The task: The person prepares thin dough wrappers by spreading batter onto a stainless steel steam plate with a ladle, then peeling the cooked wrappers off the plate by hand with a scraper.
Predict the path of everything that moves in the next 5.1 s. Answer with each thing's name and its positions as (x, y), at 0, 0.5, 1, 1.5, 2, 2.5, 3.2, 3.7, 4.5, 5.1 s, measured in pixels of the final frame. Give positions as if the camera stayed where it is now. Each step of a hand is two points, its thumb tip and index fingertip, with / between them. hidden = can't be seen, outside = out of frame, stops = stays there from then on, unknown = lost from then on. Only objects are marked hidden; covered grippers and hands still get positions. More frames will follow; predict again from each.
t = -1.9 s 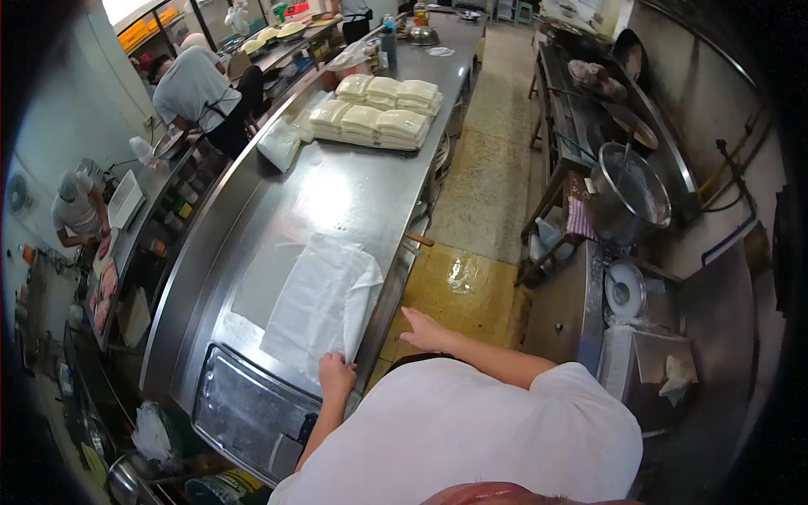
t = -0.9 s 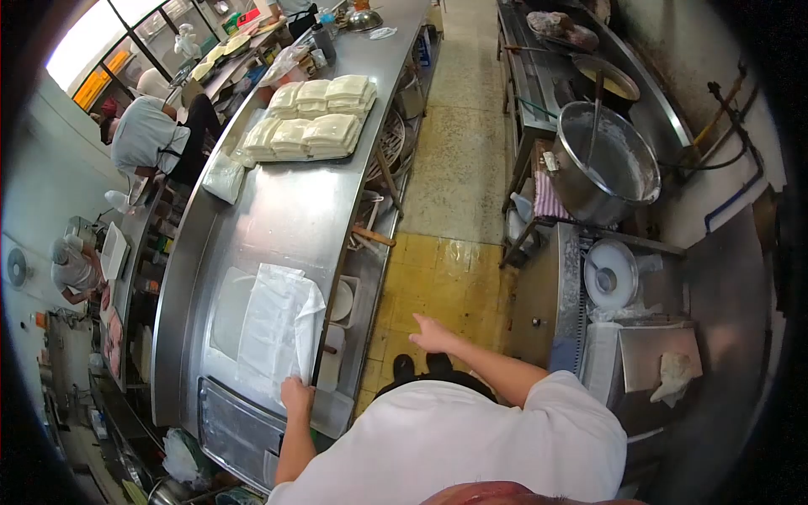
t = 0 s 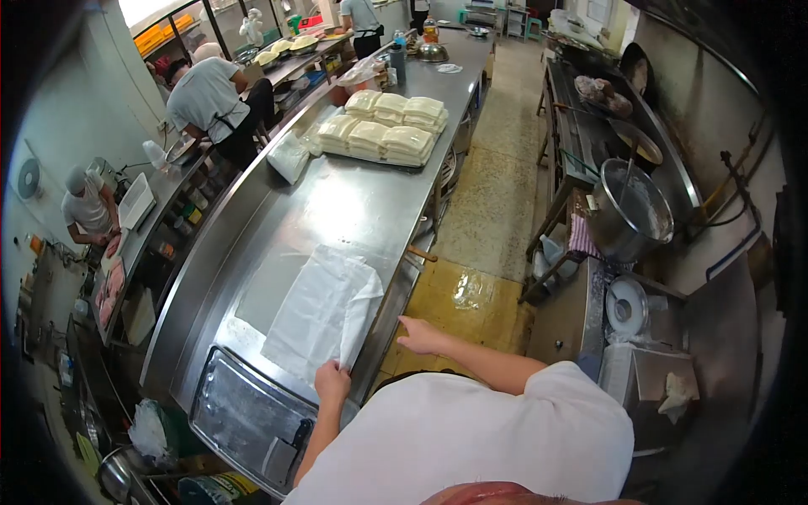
white steaming cloth: (323, 312) (313, 307) (316, 314) (336, 314) (370, 313) (378, 325) (432, 373) (501, 495) hidden outside
left hand: (348, 369)/(341, 370) (321, 344)/(319, 343) (329, 364)/(315, 363) (362, 380)/(356, 374) (407, 385)/(398, 384) (423, 380)/(426, 377) (413, 407)/(421, 409) outside/(517, 504) unknown
right hand: (399, 339)/(402, 316) (340, 344)/(319, 329) (364, 289)/(364, 288) (393, 287)/(390, 284) (431, 281)/(429, 277) (459, 280)/(457, 280) (537, 382)/(536, 381) (505, 486)/(529, 472) unknown

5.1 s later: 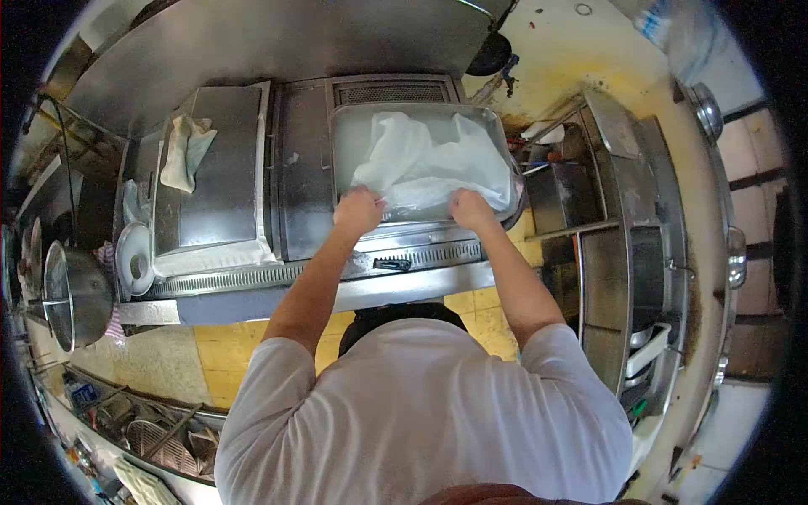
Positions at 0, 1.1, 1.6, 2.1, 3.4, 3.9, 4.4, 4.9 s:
white steaming cloth: (432, 164) (451, 138) (447, 144) (431, 138) (412, 188) (431, 153) (411, 164) (406, 160)
left hand: (382, 205)/(376, 202) (469, 86)/(468, 76) (464, 84)/(473, 74) (444, 64)/(445, 57) (378, 198)/(372, 199) (417, 87)/(418, 77) (384, 109)/(382, 100) (373, 91)/(372, 82)
right hand: (451, 207)/(452, 196) (444, 150)/(433, 147) (442, 158)/(429, 152) (445, 167)/(434, 162) (464, 193)/(460, 191) (462, 164)/(455, 159) (457, 176)/(450, 167) (458, 181)/(451, 174)

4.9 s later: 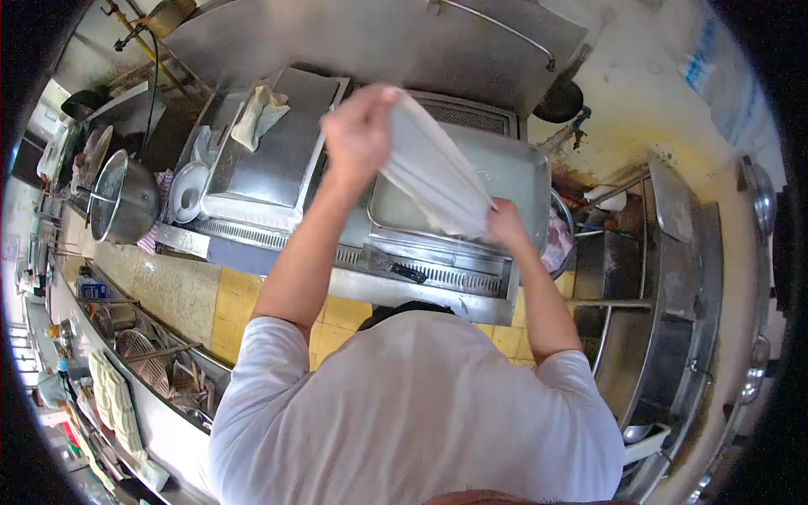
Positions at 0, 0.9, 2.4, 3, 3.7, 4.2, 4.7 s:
white steaming cloth: (432, 170) (446, 205) (452, 218) (457, 217) (457, 214) (454, 204) (443, 201)
left hand: (393, 95)/(395, 89) (356, 150)/(348, 154) (422, 197)/(409, 193) (423, 207)/(416, 199) (465, 179)/(460, 178) (439, 142)/(436, 137) (373, 143)/(370, 146)
right hand: (488, 210)/(484, 202) (545, 209)/(545, 206) (505, 237)/(508, 230) (479, 281)/(492, 273) (487, 190)/(490, 179) (502, 197)/(497, 188) (519, 216)/(514, 214)

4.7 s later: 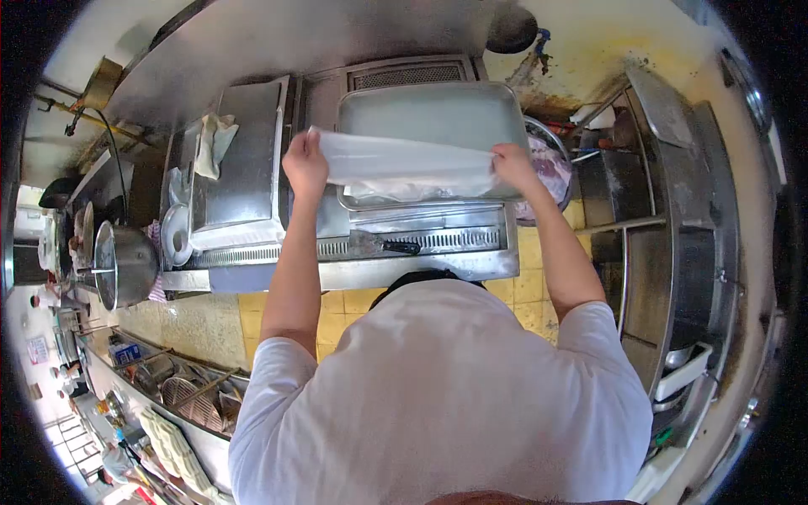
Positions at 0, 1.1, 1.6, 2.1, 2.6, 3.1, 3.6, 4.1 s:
white steaming cloth: (407, 168) (407, 149) (418, 167) (428, 161) (425, 159) (416, 168) (413, 169) (406, 173)
left hand: (316, 134)/(315, 137) (400, 47)/(401, 40) (371, 157)/(365, 159) (412, 94)/(412, 89) (396, 100)/(401, 94) (377, 105)/(386, 96) (380, 115)/(384, 105) (380, 184)/(372, 185)
right hand: (494, 160)/(489, 159) (448, 104)/(433, 91) (478, 170)/(475, 161) (419, 107)/(415, 105) (422, 119)/(412, 108) (402, 119)/(393, 107) (396, 129)/(389, 122) (466, 172)/(462, 171)

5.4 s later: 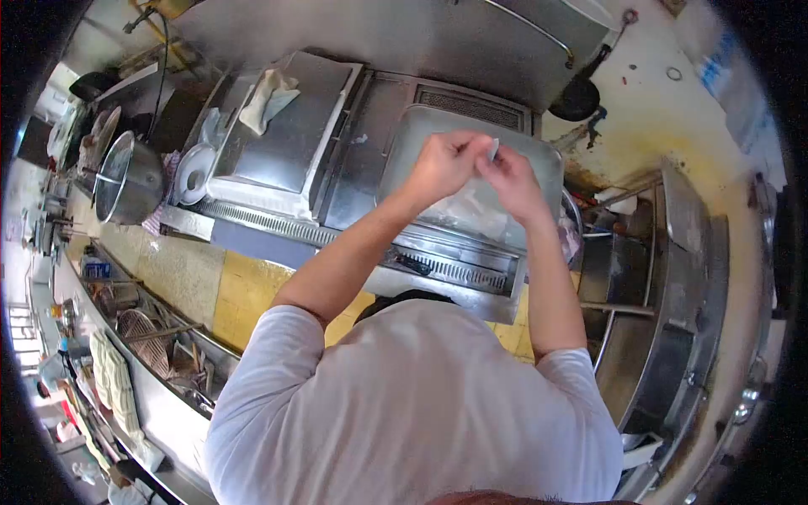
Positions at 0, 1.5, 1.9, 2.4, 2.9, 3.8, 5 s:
white steaming cloth: (470, 205) (472, 173) (475, 173) (475, 173) (475, 173) hidden hidden
left hand: (486, 142)/(485, 148) (413, 196)/(418, 187) (405, 207)/(411, 194) (358, 284)/(354, 276) (272, 386)/(271, 384) (225, 431)/(227, 432) (246, 503)/outside
right hand: (482, 157)/(483, 162) (523, 226)/(520, 218) (519, 242)/(519, 235) (464, 252)/(475, 236) (302, 274)/(308, 263) (192, 373)/(190, 370) (186, 418)/(186, 414)

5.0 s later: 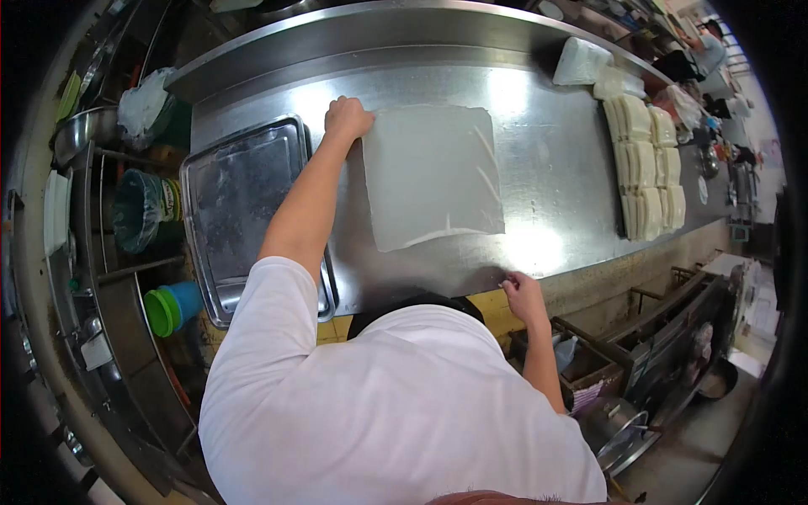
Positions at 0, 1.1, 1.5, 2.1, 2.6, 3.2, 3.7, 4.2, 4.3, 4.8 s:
thin translucent dough wrapper: (432, 174) (428, 179) (431, 176) (431, 175) (433, 193) (427, 195) (437, 193) stops
left hand: (369, 116)/(356, 110) (387, 123)/(376, 120) (378, 116)/(370, 117) (380, 119)/(373, 118) (377, 201)/(376, 195) (354, 192)/(351, 184) (377, 154)/(372, 147) (390, 165)/(384, 162) (390, 163)/(385, 160) (387, 159)/(378, 157)
right hand: (508, 282)/(511, 274) (396, 98)/(387, 93) (461, 116)/(454, 117) (491, 112)/(490, 112) (503, 187)/(496, 182) (461, 173)/(476, 147) (382, 188)/(391, 155) (412, 154)/(410, 132) (423, 164)/(416, 153) (498, 159)/(490, 156)

